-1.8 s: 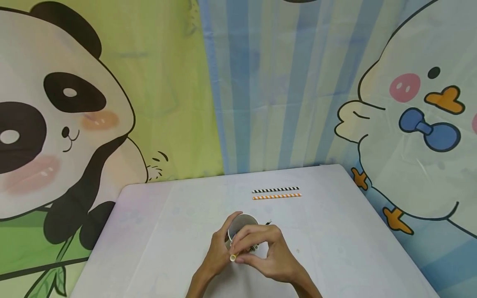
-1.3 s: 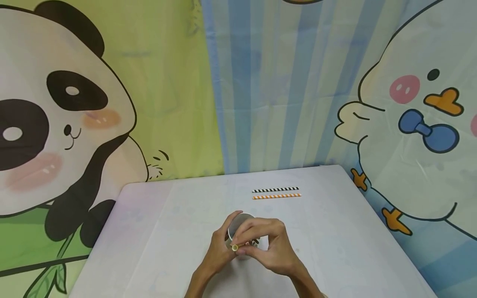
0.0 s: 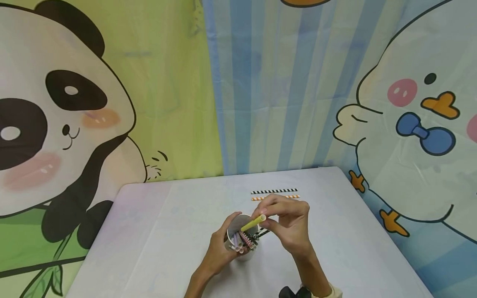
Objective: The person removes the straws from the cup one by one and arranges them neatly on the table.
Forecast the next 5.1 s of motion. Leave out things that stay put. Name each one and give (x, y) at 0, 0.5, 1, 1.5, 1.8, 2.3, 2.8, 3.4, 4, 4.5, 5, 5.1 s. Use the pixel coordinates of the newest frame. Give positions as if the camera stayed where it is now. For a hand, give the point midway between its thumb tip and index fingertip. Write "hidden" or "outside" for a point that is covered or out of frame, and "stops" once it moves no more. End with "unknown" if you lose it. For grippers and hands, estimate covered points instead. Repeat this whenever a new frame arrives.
yellow straw: (253, 223) (265, 210) (277, 201) (280, 197) (280, 197) (282, 200) (284, 200) (285, 201) (284, 204) (282, 204) stops
right hand: (257, 220) (273, 205) (285, 194) (284, 190) (279, 191) (266, 199) (264, 199) (261, 204) (259, 207) stops

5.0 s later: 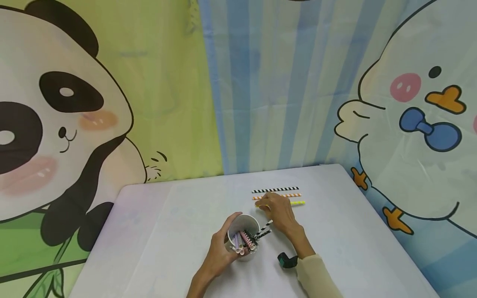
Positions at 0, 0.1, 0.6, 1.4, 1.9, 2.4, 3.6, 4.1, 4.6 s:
right hand: (256, 208) (256, 207) (256, 206) (255, 206) (255, 206) (255, 206) (262, 194) (258, 212) (246, 255)

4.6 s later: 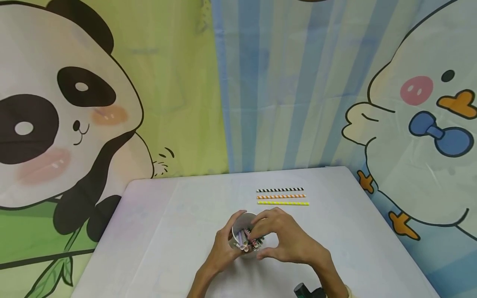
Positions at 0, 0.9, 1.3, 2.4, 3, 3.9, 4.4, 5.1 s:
red and white striped straw: (251, 239) (253, 241) (253, 238) (247, 232) (248, 227) (260, 210) (277, 194) (290, 190)
right hand: (251, 252) (254, 253) (252, 244) (246, 227) (249, 221) (269, 201) (295, 181) (303, 178)

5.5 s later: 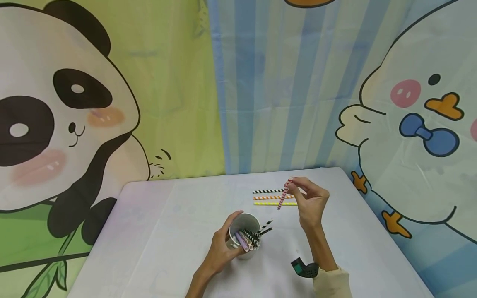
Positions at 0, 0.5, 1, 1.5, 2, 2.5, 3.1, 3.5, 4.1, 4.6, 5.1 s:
red and white striped straw: (284, 195) (282, 195) (284, 204) (286, 208) (283, 210) (282, 210) stops
right hand: (288, 183) (275, 189) (265, 200) (261, 208) (260, 212) (258, 212) (258, 211) (256, 211) (256, 211) (256, 210) (259, 195)

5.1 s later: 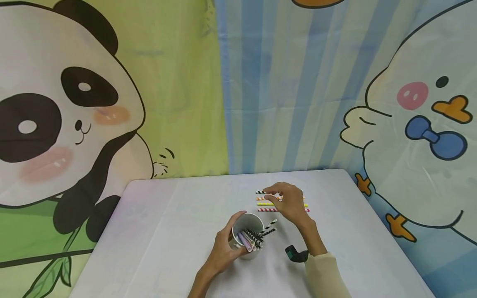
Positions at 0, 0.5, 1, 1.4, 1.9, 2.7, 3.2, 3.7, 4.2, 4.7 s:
dark brown and white striped straw: hidden hidden hidden hidden (246, 239) (245, 239) (240, 236) (240, 228) (239, 226) (243, 222)
right hand: (262, 195) (253, 215) (248, 242) (248, 247) (243, 243) (245, 248) (235, 236) (235, 222) (232, 218) (238, 209)

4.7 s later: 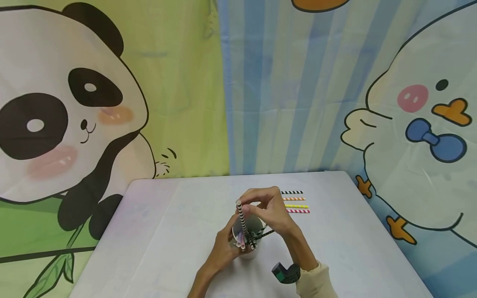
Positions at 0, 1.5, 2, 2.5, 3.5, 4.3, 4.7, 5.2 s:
dark brown and white striped straw: (243, 221) (260, 197) (268, 192) (274, 193) (280, 199) (284, 204) (286, 206) (289, 210)
right hand: (238, 208) (265, 186) (273, 181) (279, 181) (278, 188) (272, 194) (269, 200) (268, 208)

